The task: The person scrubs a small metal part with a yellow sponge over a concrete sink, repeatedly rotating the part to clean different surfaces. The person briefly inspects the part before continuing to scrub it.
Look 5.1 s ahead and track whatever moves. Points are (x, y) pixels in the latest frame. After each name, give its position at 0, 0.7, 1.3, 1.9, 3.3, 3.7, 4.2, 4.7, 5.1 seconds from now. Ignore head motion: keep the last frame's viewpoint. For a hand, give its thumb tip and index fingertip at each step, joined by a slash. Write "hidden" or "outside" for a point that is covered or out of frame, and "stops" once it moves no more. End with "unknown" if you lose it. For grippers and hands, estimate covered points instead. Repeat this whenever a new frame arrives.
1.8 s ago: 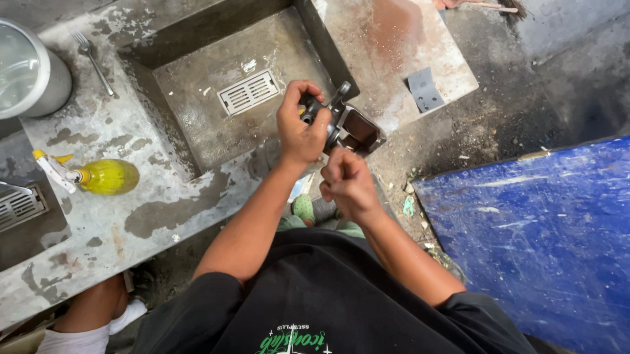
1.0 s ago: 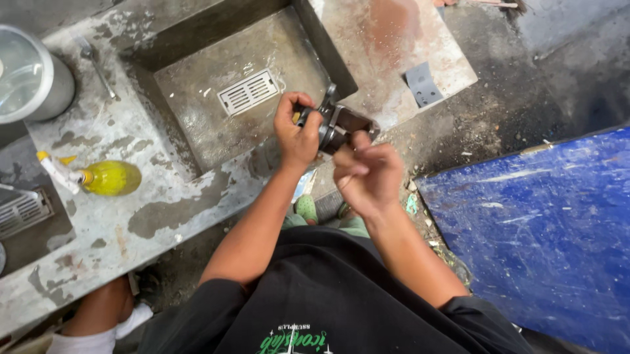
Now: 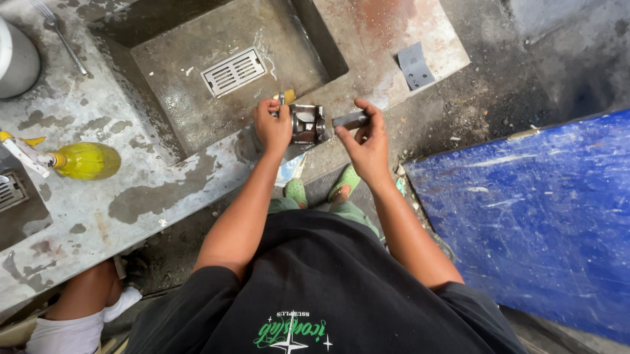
small dark sandpaper piece: (350, 120) (321, 109) (324, 108) (320, 106) (321, 106) (319, 109) (319, 100) (318, 100) (322, 91)
left hand: (283, 106)/(275, 101) (316, 111)/(313, 110) (313, 108)/(311, 100) (314, 109)/(313, 107) (312, 109)/(315, 109) (314, 120)/(310, 113) (316, 113)/(310, 105) (308, 97)/(307, 96) (313, 96)/(310, 88)
right hand: (339, 131)/(358, 102) (316, 130)/(325, 96) (320, 123)/(326, 92) (331, 108)/(330, 102) (329, 111)/(330, 107) (330, 105)/(331, 103) (330, 100)/(331, 94) (327, 108)/(327, 102) (333, 102)/(334, 95)

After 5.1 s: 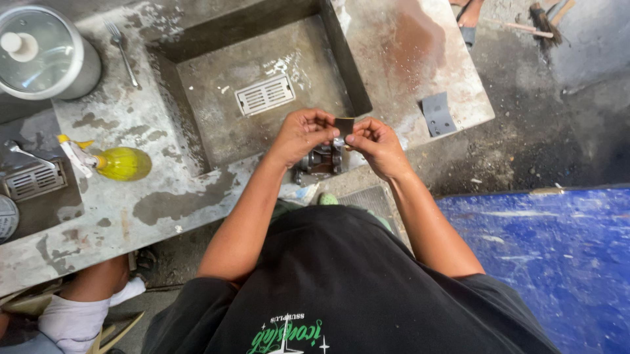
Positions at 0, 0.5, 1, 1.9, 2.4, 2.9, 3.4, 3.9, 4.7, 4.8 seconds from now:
small dark sandpaper piece: (344, 127) (323, 144) (335, 149) (325, 142) (332, 141) (329, 144) (325, 144) (322, 146) hidden hidden
left hand: (335, 131)/(333, 123) (319, 143)/(318, 149) (331, 148)/(324, 151) (324, 130)/(321, 145) (324, 141)/(326, 144) (323, 144)/(324, 146) (323, 169)/(321, 152) (316, 168)/(316, 156) (313, 173)/(306, 143) (310, 174)/(306, 146)
right hand: (353, 138)/(355, 131) (327, 166)/(329, 147) (339, 157)/(343, 137) (326, 160)/(332, 134) (337, 149)/(342, 136) (333, 158)/(339, 136) (328, 169)/(324, 154) (330, 166)/(333, 138) (341, 133)/(320, 134) (340, 131)/(321, 132)

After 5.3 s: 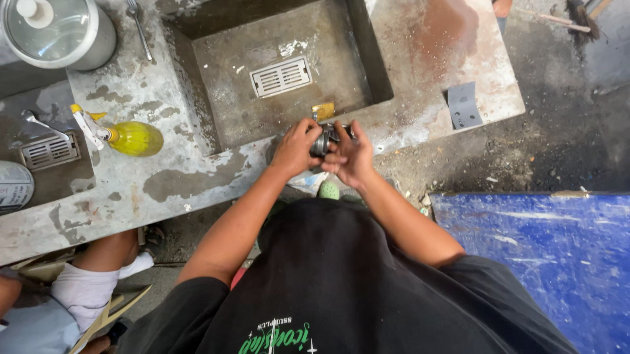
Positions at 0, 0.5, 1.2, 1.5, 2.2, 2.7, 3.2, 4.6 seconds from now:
right hand: (355, 123)/(332, 123) (350, 127)/(333, 116) (357, 118)/(335, 122) (329, 145)/(339, 126) (326, 158)/(341, 126) (344, 134)/(340, 122) (370, 119)/(340, 122) (370, 140)/(375, 118)

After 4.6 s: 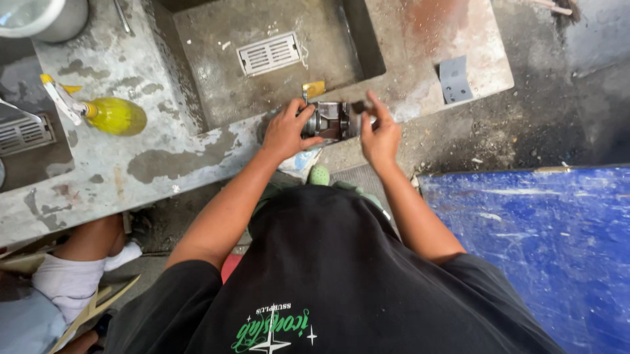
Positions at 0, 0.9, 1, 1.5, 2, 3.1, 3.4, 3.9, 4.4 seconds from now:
small dark sandpaper piece: (355, 123) (346, 112) (345, 110) (344, 119) (345, 112) (349, 113) (351, 111) (351, 101) (347, 118)
left hand: (319, 143)/(313, 109) (326, 138)/(314, 95) (326, 138)/(311, 100) (322, 144)/(319, 97) (321, 143)/(317, 109) (319, 147)/(324, 107) stops
right hand: (363, 117)/(368, 94) (332, 135)/(352, 104) (331, 133)/(352, 101) (332, 135)/(346, 100) (338, 130)/(344, 98) (338, 131)/(343, 102) (339, 132)/(344, 103) (338, 129)/(345, 99) (336, 134)/(346, 102)

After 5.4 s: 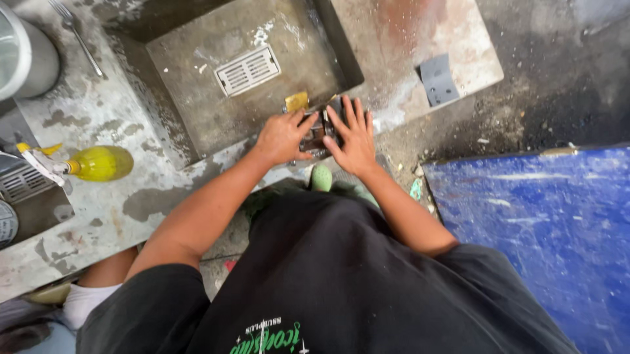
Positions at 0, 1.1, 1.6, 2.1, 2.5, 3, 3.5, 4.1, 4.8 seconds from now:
small dark sandpaper piece: (334, 113) (332, 131) (329, 122) (331, 130) (330, 129) (333, 119) (333, 127) (328, 118) (327, 120)

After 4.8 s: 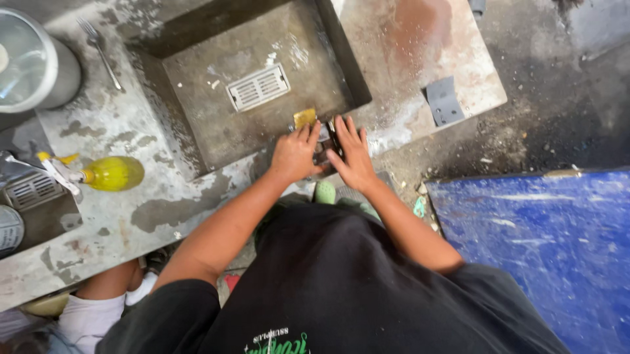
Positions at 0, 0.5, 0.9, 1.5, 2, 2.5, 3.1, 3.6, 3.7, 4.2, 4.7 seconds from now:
small dark sandpaper piece: (335, 137) (339, 138) (335, 136) (335, 138) (335, 138) (339, 145) (336, 137) (339, 141) (338, 136) (337, 136) (347, 147)
right hand: (329, 156)/(341, 123) (330, 157)/(342, 123) (330, 152)/(340, 120) (331, 152)/(340, 123) (330, 154)/(339, 124) (329, 160)/(339, 126) (328, 157)/(338, 123) (332, 161)/(340, 128) (332, 157)/(340, 125) (331, 159)/(338, 125) (341, 164)/(345, 141)

